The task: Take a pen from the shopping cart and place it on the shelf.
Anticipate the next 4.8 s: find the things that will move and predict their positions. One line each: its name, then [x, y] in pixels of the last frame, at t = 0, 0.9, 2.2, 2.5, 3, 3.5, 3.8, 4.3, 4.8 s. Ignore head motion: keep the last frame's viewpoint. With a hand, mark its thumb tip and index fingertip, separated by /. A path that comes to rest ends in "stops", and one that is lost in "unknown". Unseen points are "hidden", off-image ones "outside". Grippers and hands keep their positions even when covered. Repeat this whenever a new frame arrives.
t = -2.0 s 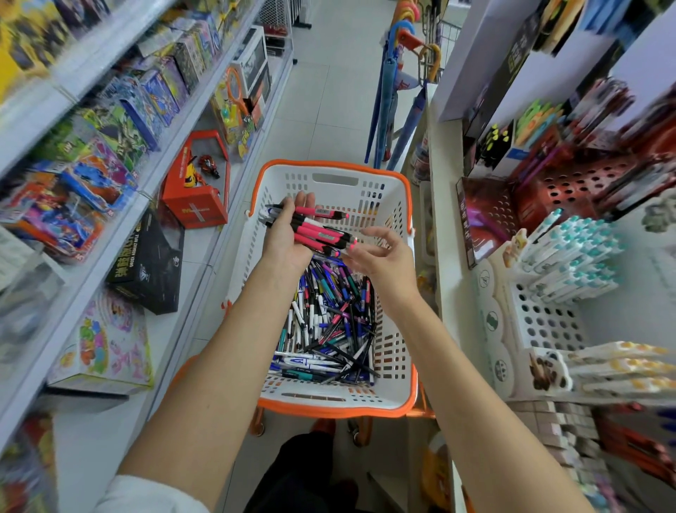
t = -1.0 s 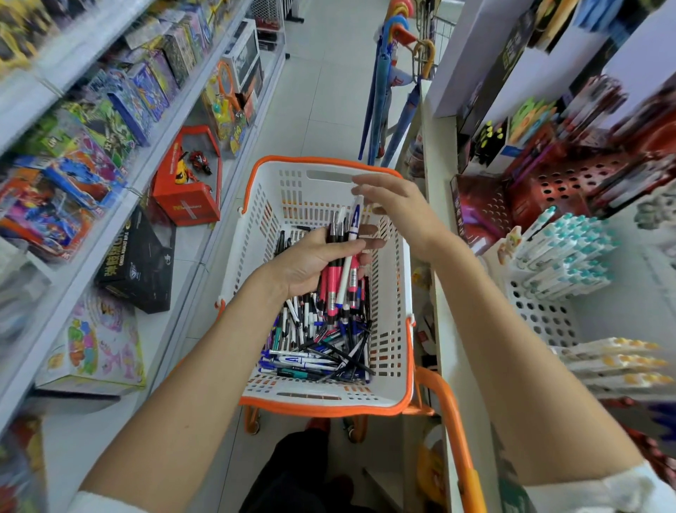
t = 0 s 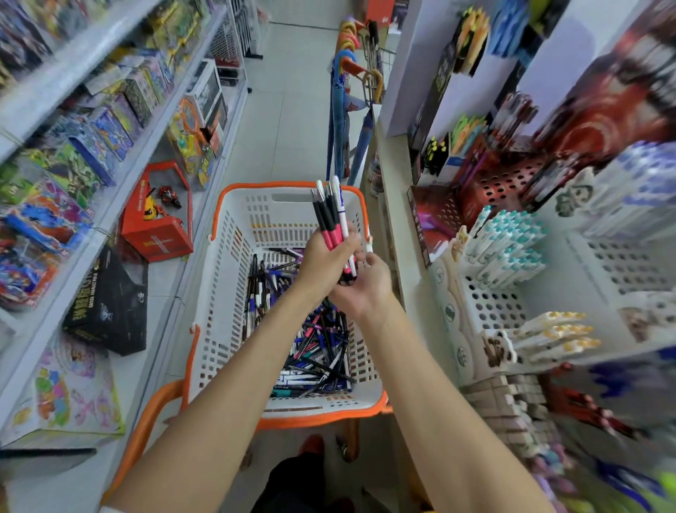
bunch of pink, black and white pens: [336, 231] outside outside outside outside outside outside outside outside
white pen with blue clip: [342, 220] outside outside hidden hidden hidden hidden hidden hidden
left hand: [357, 238]/[359, 234] outside outside outside outside outside outside outside outside
right hand: [357, 253]/[335, 241] outside unknown

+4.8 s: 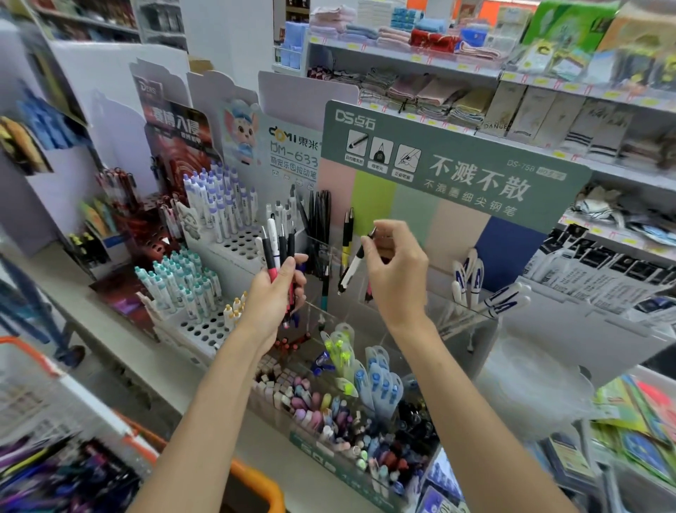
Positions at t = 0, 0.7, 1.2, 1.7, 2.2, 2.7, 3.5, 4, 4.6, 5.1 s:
bunch of pink, black and white pens: [281, 267] [324, 272] [353, 267] [330, 262] [337, 268] [343, 259] [389, 265] hidden hidden hidden
white pen with black grip: [355, 262] [428, 280] [428, 298] stops
pink pen with black grip: hidden hidden [370, 265] [406, 234] [389, 268] hidden hidden hidden hidden hidden
pink pen with black grip: hidden hidden hidden hidden [346, 265] [398, 229] hidden hidden hidden hidden
white pen with blue clip: [274, 245] [321, 256] [355, 246] [333, 245] [340, 249] [349, 241] [401, 245] [508, 272] hidden hidden
pink pen with black grip: hidden hidden [346, 263] [325, 260] [328, 267] [339, 261] [386, 260] [389, 252] [399, 266] [406, 240]
left hand: [292, 259]/[309, 260] [339, 271]/[350, 265] [373, 263]/[387, 265] [346, 261]/[360, 259] [354, 264]/[368, 249] [364, 257]/[379, 254] [401, 281]/[423, 279] [400, 271]/[427, 254] [408, 287]/[431, 287] [335, 267]/[343, 250]
right hand: [364, 240]/[372, 229] [429, 243]/[430, 236] [395, 225]/[396, 202] [409, 205]/[421, 192] [398, 228]/[394, 228] [423, 196]/[434, 183] [404, 231]/[412, 202] [521, 257]/[537, 234] [456, 235]/[459, 209] [410, 204]/[418, 202]

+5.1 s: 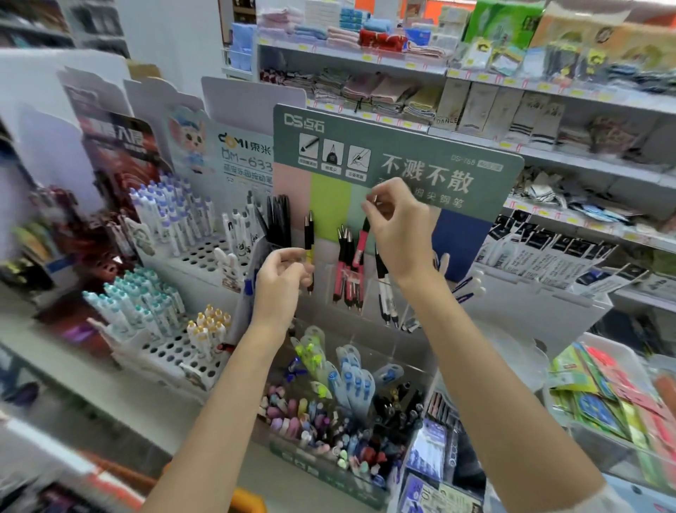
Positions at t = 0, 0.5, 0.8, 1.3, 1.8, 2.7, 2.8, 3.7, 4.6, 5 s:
pink pen with black grip: [362, 239] [345, 271] hidden hidden hidden hidden hidden hidden hidden hidden
left hand: [297, 271]/[304, 254] [266, 270]/[276, 276] [158, 335]/[166, 337] outside outside outside outside outside outside outside
right hand: [365, 204]/[372, 201] [357, 208]/[348, 199] [201, 314]/[190, 307] [53, 493]/[44, 484] [107, 501]/[99, 504] [111, 505]/[103, 512] [111, 505]/[102, 511] [63, 504]/[45, 486] outside outside

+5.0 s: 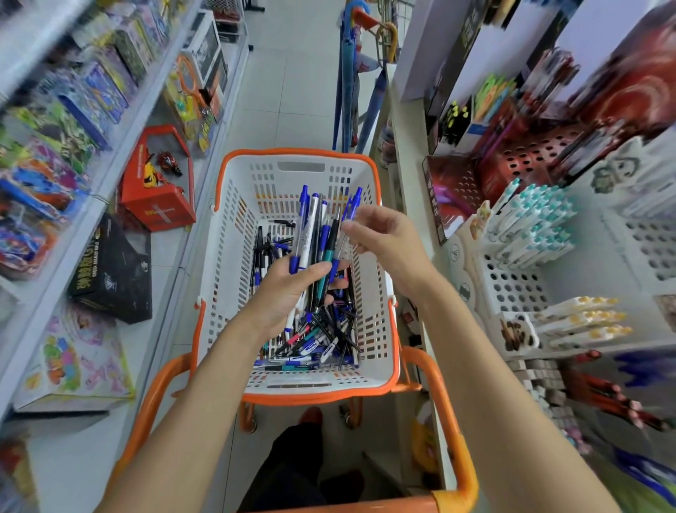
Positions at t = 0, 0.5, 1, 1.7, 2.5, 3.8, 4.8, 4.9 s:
bunch of blue, white and black pens: [317, 245] [298, 239] [305, 234] [286, 237] [303, 226] [285, 227] [312, 243] [295, 233]
clear pen with blue grip: [348, 220] [336, 216] [322, 237] [301, 233] hidden hidden hidden hidden
white pen with blue clip: hidden hidden hidden [331, 183] [321, 222] [303, 215] [327, 235] [312, 224]
clear pen with blue grip: [299, 227] [276, 220] [288, 209] [263, 215] [278, 198] [250, 210] [324, 183] [329, 155]
left hand: [326, 266]/[335, 256] [321, 233]/[332, 231] [324, 239]/[330, 232] [303, 234]/[311, 228] [322, 225]/[326, 218] [302, 219]/[307, 217] [323, 246]/[325, 231] [311, 234]/[314, 227]
right hand: [344, 230]/[344, 217] [346, 225]/[345, 219] [357, 200]/[349, 184] [352, 190]/[353, 188] [341, 210]/[340, 201] [320, 237]/[311, 232] [341, 165]/[348, 150] [361, 153]/[359, 144]

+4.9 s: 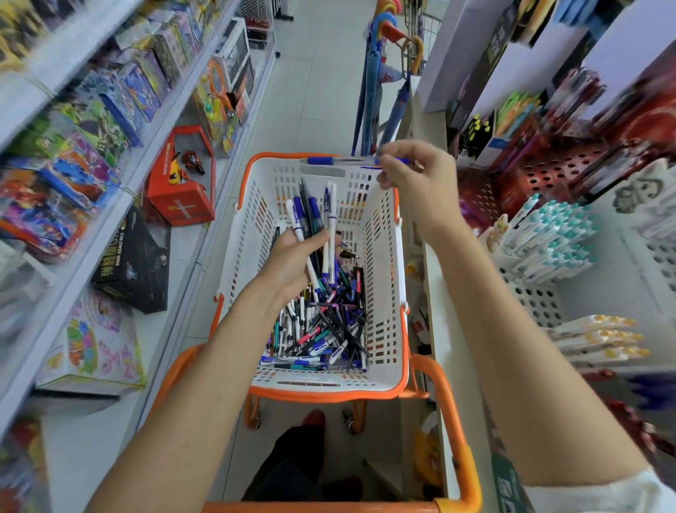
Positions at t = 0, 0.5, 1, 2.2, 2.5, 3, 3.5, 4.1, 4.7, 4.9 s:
bunch of blue, white and black pens: [315, 235] [319, 228] [350, 240] outside outside outside outside outside outside outside
white pen with blue clip: [332, 227] [334, 212] [368, 225] hidden hidden hidden hidden hidden hidden hidden
clear pen with blue grip: [354, 162] [344, 255] [361, 257] hidden hidden hidden hidden hidden outside outside
left hand: [330, 236]/[334, 230] [337, 218]/[343, 217] [365, 244]/[373, 234] outside outside outside outside outside outside outside
right hand: [385, 162]/[383, 153] [339, 237]/[335, 231] [354, 220]/[365, 227] unknown

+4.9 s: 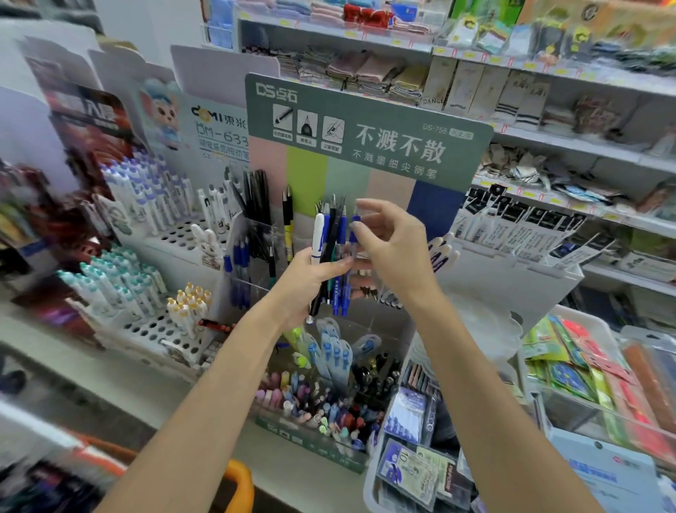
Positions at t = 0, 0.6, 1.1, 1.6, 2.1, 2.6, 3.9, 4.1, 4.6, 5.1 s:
bunch of blue, white and black pens: [333, 262] [177, 285] [183, 282] [205, 273] [186, 285] [209, 287] [223, 293] [247, 279] [213, 249] [214, 252]
clear pen with blue grip: [351, 264] [238, 256] [238, 279] hidden hidden hidden hidden hidden hidden hidden
clear pen with blue grip: [340, 262] [188, 280] [194, 279] [250, 235] [236, 275] hidden hidden hidden hidden hidden
teal pen with black grip: hidden hidden hidden [206, 276] [181, 268] [207, 263] [253, 267] stops
slim black pen: hidden hidden hidden hidden hidden hidden hidden [257, 261] [261, 178] [260, 205]
left hand: [352, 258]/[361, 252] [201, 276]/[211, 266] [205, 275]/[215, 264] [230, 265]/[243, 256] [209, 280]/[224, 265] [234, 271]/[249, 272] [242, 270]/[262, 279] [268, 258]/[280, 270] [232, 237]/[244, 244] [233, 252]/[249, 246]
right hand: [356, 223]/[354, 199] [247, 226]/[248, 209] [242, 251]/[241, 233] [262, 206]/[265, 189] [240, 241]/[240, 225] [247, 230]/[242, 209] [272, 238]/[268, 211] [266, 228]/[263, 206] [271, 154]/[274, 131] [275, 177]/[270, 149]

